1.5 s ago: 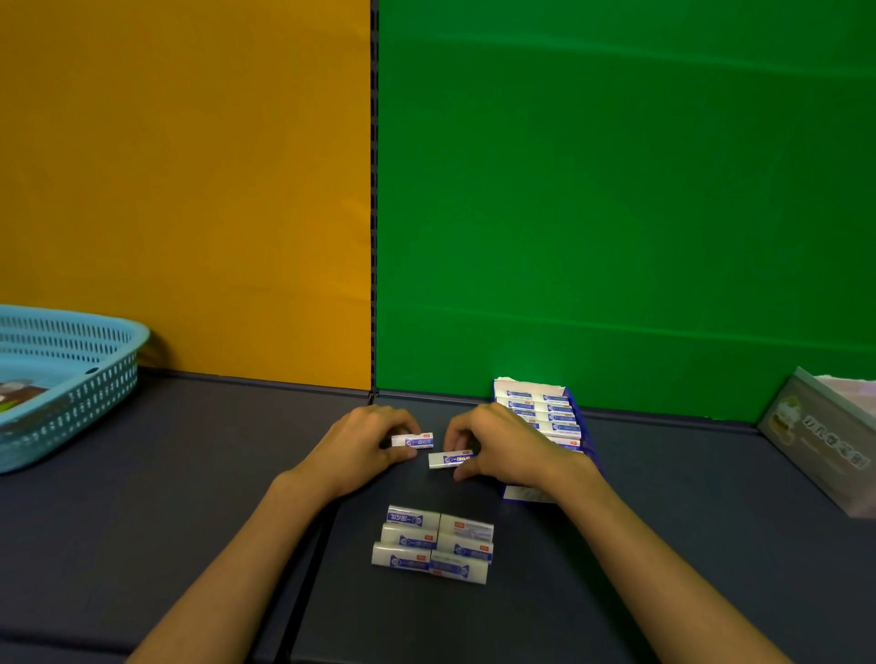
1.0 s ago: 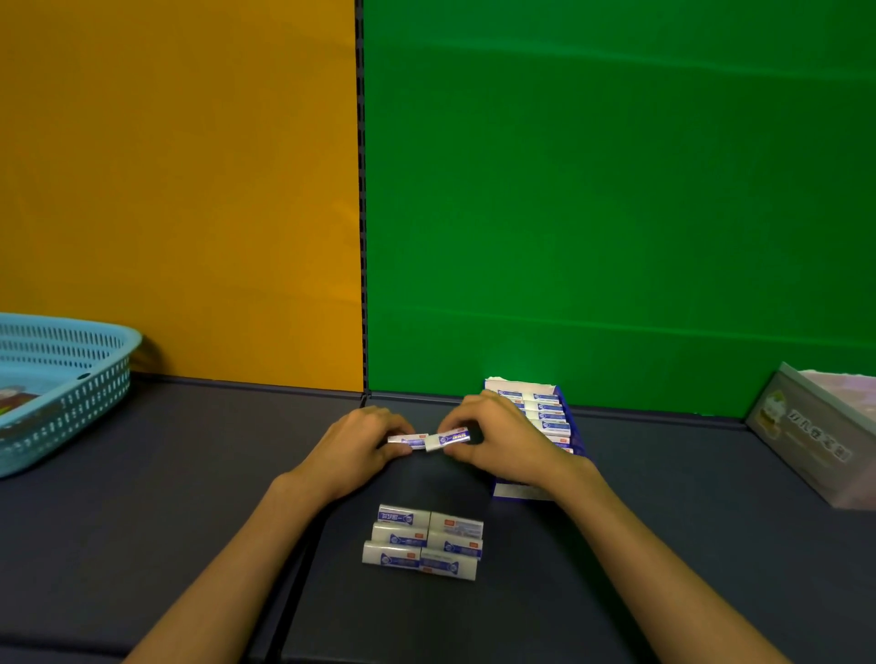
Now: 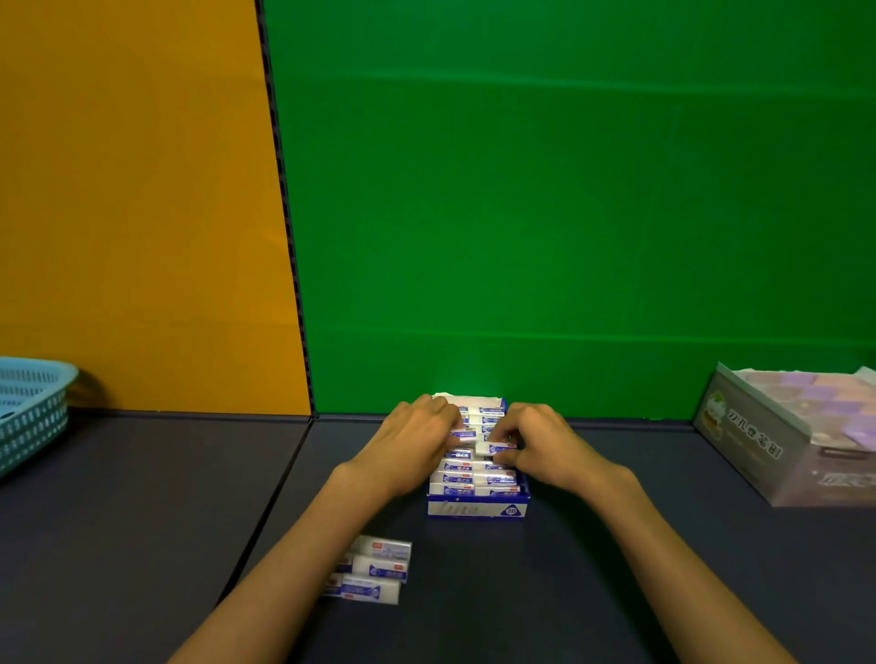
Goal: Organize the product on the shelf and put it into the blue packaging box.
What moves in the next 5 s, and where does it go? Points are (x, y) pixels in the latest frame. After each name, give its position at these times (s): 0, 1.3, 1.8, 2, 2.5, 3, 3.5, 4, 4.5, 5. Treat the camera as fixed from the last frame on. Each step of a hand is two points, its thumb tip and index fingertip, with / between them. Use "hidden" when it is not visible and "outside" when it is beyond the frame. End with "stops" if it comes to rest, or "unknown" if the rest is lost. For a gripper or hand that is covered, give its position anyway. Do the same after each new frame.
small white and blue pack: (356, 544) (356, 544) (356, 544) (356, 544) (351, 501) (359, 470) (352, 454) (346, 465) (395, 436) (453, 447)
small white and blue pack: (387, 549) (387, 549) (387, 549) (387, 549) (379, 508) (387, 480) (387, 475) (381, 472) (447, 431) (502, 448)
left hand: (463, 431)/(461, 417) (462, 445)/(460, 428) (391, 479)/(400, 458) (351, 515)/(361, 493) (333, 498)/(342, 496) (357, 471)/(363, 454) (347, 457)/(343, 441) (344, 474)/(343, 459) (393, 449)/(394, 434) (465, 454)/(460, 431)
right hand: (495, 456)/(490, 441) (485, 456)/(481, 434) (413, 475)/(408, 465) (382, 519)/(383, 498) (376, 501)/(378, 495) (383, 470)/(381, 460) (382, 485)/(379, 461) (375, 481)/(372, 460) (442, 438)/(440, 425) (497, 456)/(495, 440)

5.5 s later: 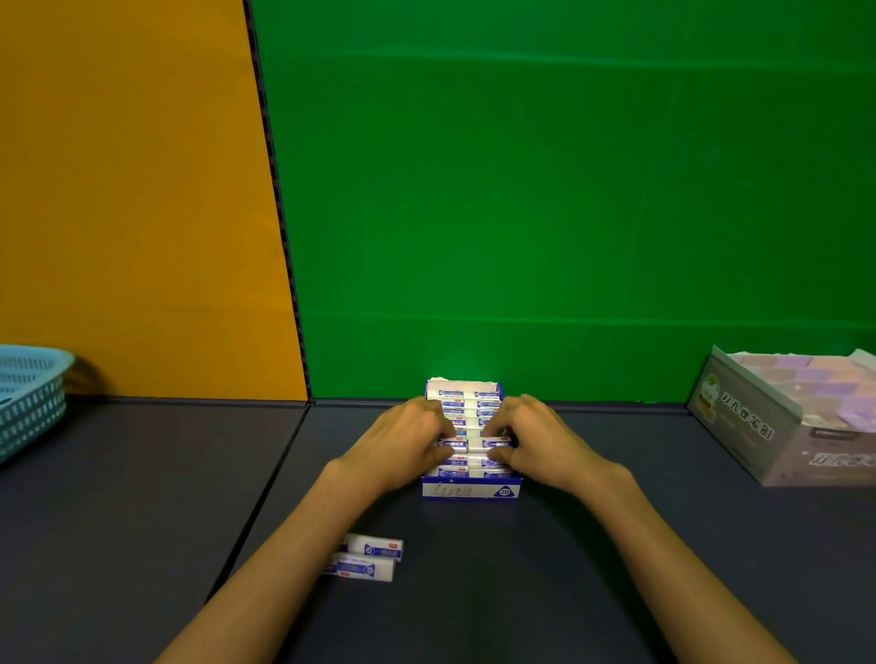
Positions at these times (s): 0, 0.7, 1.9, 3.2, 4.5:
small white and blue pack: (344, 544) (344, 544) (344, 477) (409, 418) (456, 458)
small white and blue pack: (376, 548) (376, 548) (369, 480) (458, 426) (488, 459)
left hand: (456, 442)/(454, 430) (459, 443)/(458, 419) (334, 469)/(334, 468) (411, 420)/(412, 404) (456, 455)/(463, 435)
right hand: (487, 448)/(483, 432) (476, 450)/(473, 431) (363, 469)/(358, 462) (454, 436)/(445, 420) (483, 469)/(478, 447)

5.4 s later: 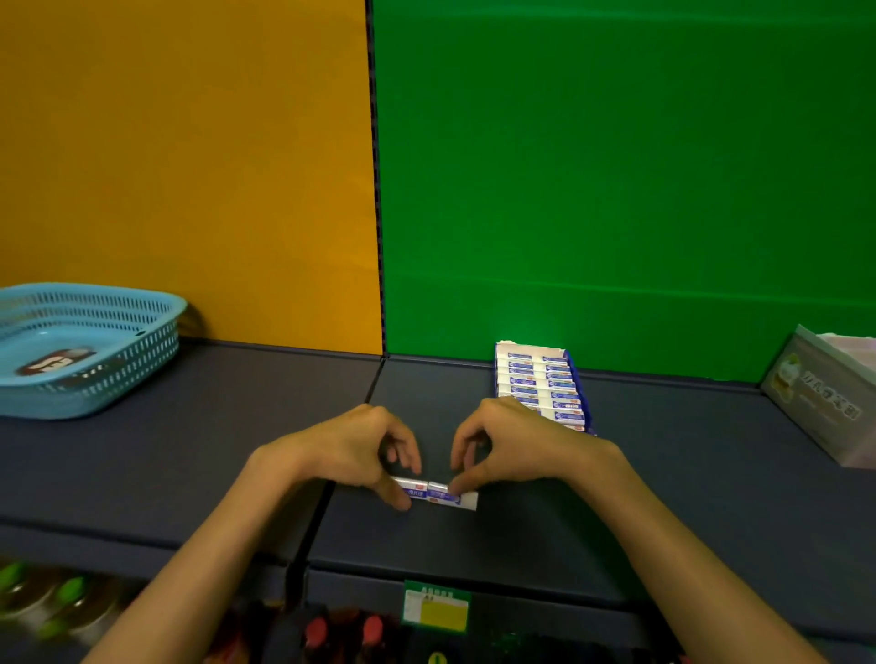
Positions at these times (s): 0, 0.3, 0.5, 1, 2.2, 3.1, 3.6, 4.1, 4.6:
small white and blue pack: (408, 489) (408, 464) (409, 432) (416, 410) (427, 376) (524, 418) (526, 421) (530, 421) (537, 420)
small white and blue pack: (452, 496) (450, 468) (449, 437) (445, 424) (461, 394) (560, 421) (560, 424) (560, 423) (574, 423)
left hand: (412, 504)/(421, 472) (408, 476)/(415, 457) (411, 440)/(416, 427) (420, 410)/(424, 399) (432, 375)/(434, 365) (532, 416)/(532, 400) (523, 417)/(532, 401) (530, 416)/(530, 403) (522, 428)/(519, 393)
right hand: (449, 488)/(456, 467) (450, 473)/(452, 457) (448, 442)/(453, 433) (441, 436)/(448, 414) (458, 407)/(456, 391) (565, 431)/(559, 414) (567, 431)/(556, 415) (565, 427)/(554, 412) (587, 432)/(577, 421)

